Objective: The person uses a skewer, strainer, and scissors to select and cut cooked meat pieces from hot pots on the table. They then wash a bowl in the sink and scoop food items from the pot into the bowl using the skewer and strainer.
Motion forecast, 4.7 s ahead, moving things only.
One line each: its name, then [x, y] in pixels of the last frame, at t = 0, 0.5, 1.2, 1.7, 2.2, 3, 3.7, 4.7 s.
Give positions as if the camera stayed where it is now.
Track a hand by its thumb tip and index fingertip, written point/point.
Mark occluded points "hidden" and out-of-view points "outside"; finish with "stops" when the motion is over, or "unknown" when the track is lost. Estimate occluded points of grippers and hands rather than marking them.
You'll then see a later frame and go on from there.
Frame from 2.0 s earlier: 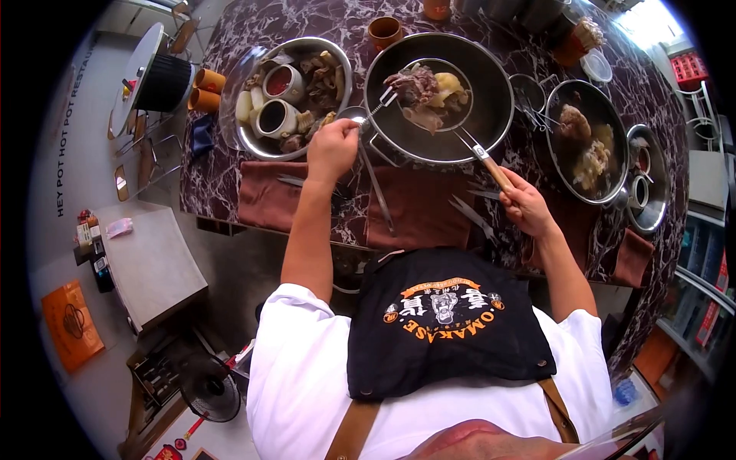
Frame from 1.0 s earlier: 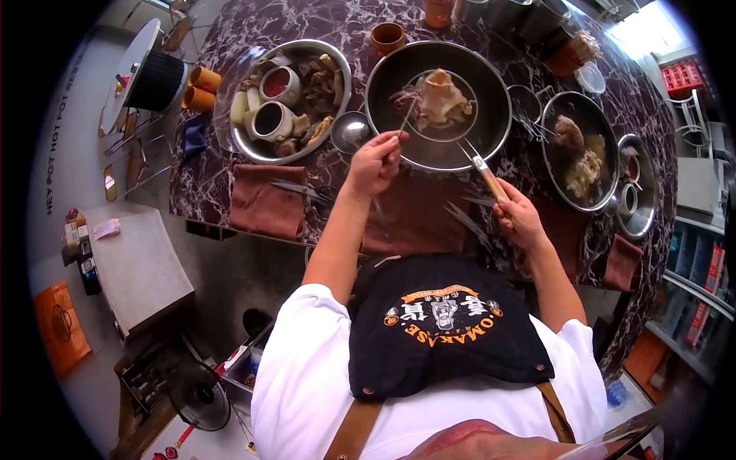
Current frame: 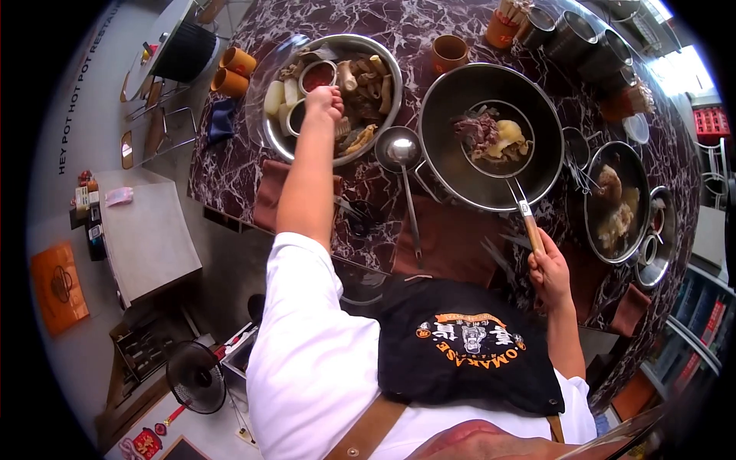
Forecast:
wire strainer with wooden handle: [507, 168] [507, 168] [518, 162] [516, 165] [495, 164] [514, 165] [540, 170] [514, 199]
two-pronged metal skewer: [335, 78] [329, 80] [410, 134] [437, 151] [424, 142] [455, 136] [437, 157] [322, 340]
yellow meat piece: [507, 136] [507, 136] [497, 140] [472, 145] [452, 141] [463, 137] [458, 155] hidden
reddish meat chunk: [474, 129] [475, 130] [475, 150] hidden hidden hidden hidden hidden
bunch of small meat scraps: hidden hidden hidden hidden hidden [500, 157] [517, 152] hidden
left hand: [336, 85]/[332, 87] [320, 94]/[322, 89] [392, 156]/[394, 152] [420, 162]/[420, 158] [406, 148]/[406, 143] [440, 149]/[440, 145] [423, 171]/[429, 170] [344, 353]/[343, 352]
right hand: [538, 250]/[537, 229] [537, 251]/[536, 229] [546, 224]/[551, 204] [550, 221]/[547, 203] [529, 224]/[523, 205] [534, 251]/[538, 226] [557, 255]/[559, 231] [524, 266]/[522, 270]

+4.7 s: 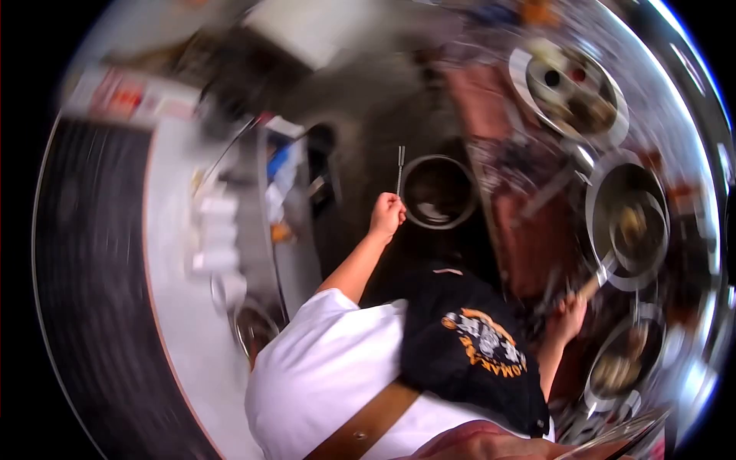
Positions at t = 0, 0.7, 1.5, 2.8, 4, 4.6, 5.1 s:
wire strainer with wooden handle: [622, 247] [617, 218] [605, 172] hidden hidden hidden hidden
two-pronged metal skewer: [400, 172] hidden hidden hidden [311, 459] [308, 458] outside
white bowl: hidden [205, 295] [217, 269] [521, 342] [294, 453] [292, 452] [299, 459]
left hand: [398, 201]/[398, 199] [199, 259]/[208, 259] [227, 287]/[230, 288] [521, 308]/[534, 310] [306, 453]/[307, 451] [304, 451]/[305, 451] [312, 459]/[313, 459]
right hand: [579, 296]/[576, 298] [559, 246]/[553, 258] [560, 215]/[559, 222] [441, 409]/[440, 405] [289, 448]/[290, 451] [289, 443]/[289, 444] [276, 443]/[277, 445]

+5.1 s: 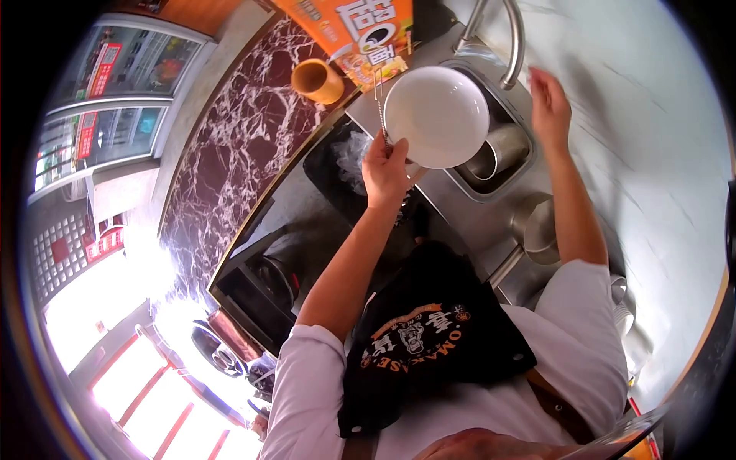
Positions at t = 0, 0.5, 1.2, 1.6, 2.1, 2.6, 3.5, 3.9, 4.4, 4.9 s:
two-pronged metal skewer: [379, 106] [373, 144] [380, 164] [391, 154] [412, 117] [312, 223] [408, 429] [453, 410] [421, 435] [382, 449]
white bowl: [436, 117] [437, 140] [440, 156] [444, 151] [456, 121] [504, 98] [312, 410] stops
bunch of small meat scraps: hidden hidden hidden hidden hidden hidden hidden hidden [332, 422] [316, 428]
left hand: [405, 141]/[402, 126] [396, 179]/[398, 170] [399, 206]/[395, 188] [409, 196]/[404, 176] [436, 153]/[435, 147] [333, 241]/[338, 235] [407, 425]/[407, 420] [447, 406]/[447, 402] [419, 434]/[419, 429] [387, 449]/[386, 446]
right hand: [526, 81]/[521, 68] [450, 170]/[426, 158] [455, 184]/[432, 175] [474, 190]/[456, 181] [479, 183]/[480, 178] [533, 129]/[532, 126] [317, 423]/[315, 422] [328, 443]/[318, 438] [322, 449]/[322, 447] [319, 451]/[319, 451]

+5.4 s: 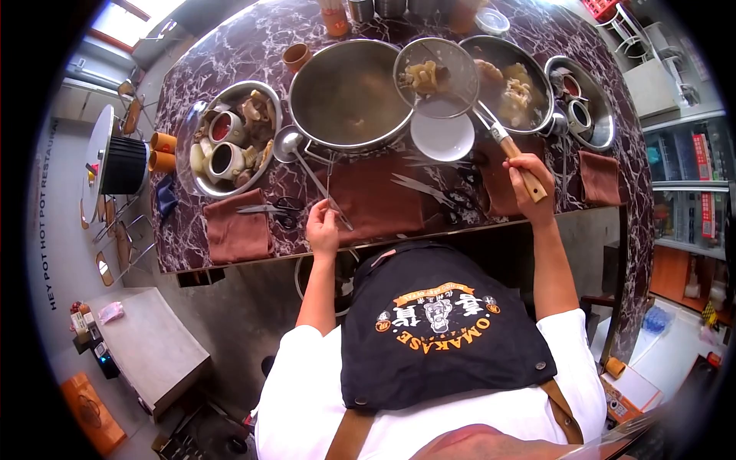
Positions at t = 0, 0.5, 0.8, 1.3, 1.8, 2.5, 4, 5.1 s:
wire strainer with wooden handle: [459, 97] [478, 97] [475, 85] [433, 50] [333, 96] [372, 115] [376, 113] [376, 110]
two-pronged metal skewer: [328, 182] [337, 204] [323, 225] [297, 217] [269, 265] [270, 233] [341, 123] [280, 127]
yellow meat piece: hidden hidden hidden hidden hidden [333, 133] [352, 102] [294, 103]
reddish meat chunk: hidden hidden hidden hidden hidden [354, 128] [354, 119] [357, 111]
bunch of small meat scraps: [425, 77] [441, 120] [436, 114] [440, 130] stops
left hand: [330, 210]/[329, 201] [343, 230]/[341, 221] [328, 249]/[324, 241] [309, 242]/[306, 233] [282, 279]/[278, 273] [283, 252]/[278, 244] [330, 140]/[335, 136] [277, 151]/[282, 142]
right hand: [515, 167]/[514, 162] [536, 166]/[536, 161] [545, 158]/[546, 154] [498, 111]/[499, 104] [363, 122]/[353, 117] [430, 113]/[426, 111] [431, 139]/[429, 135] [423, 136]/[422, 133]

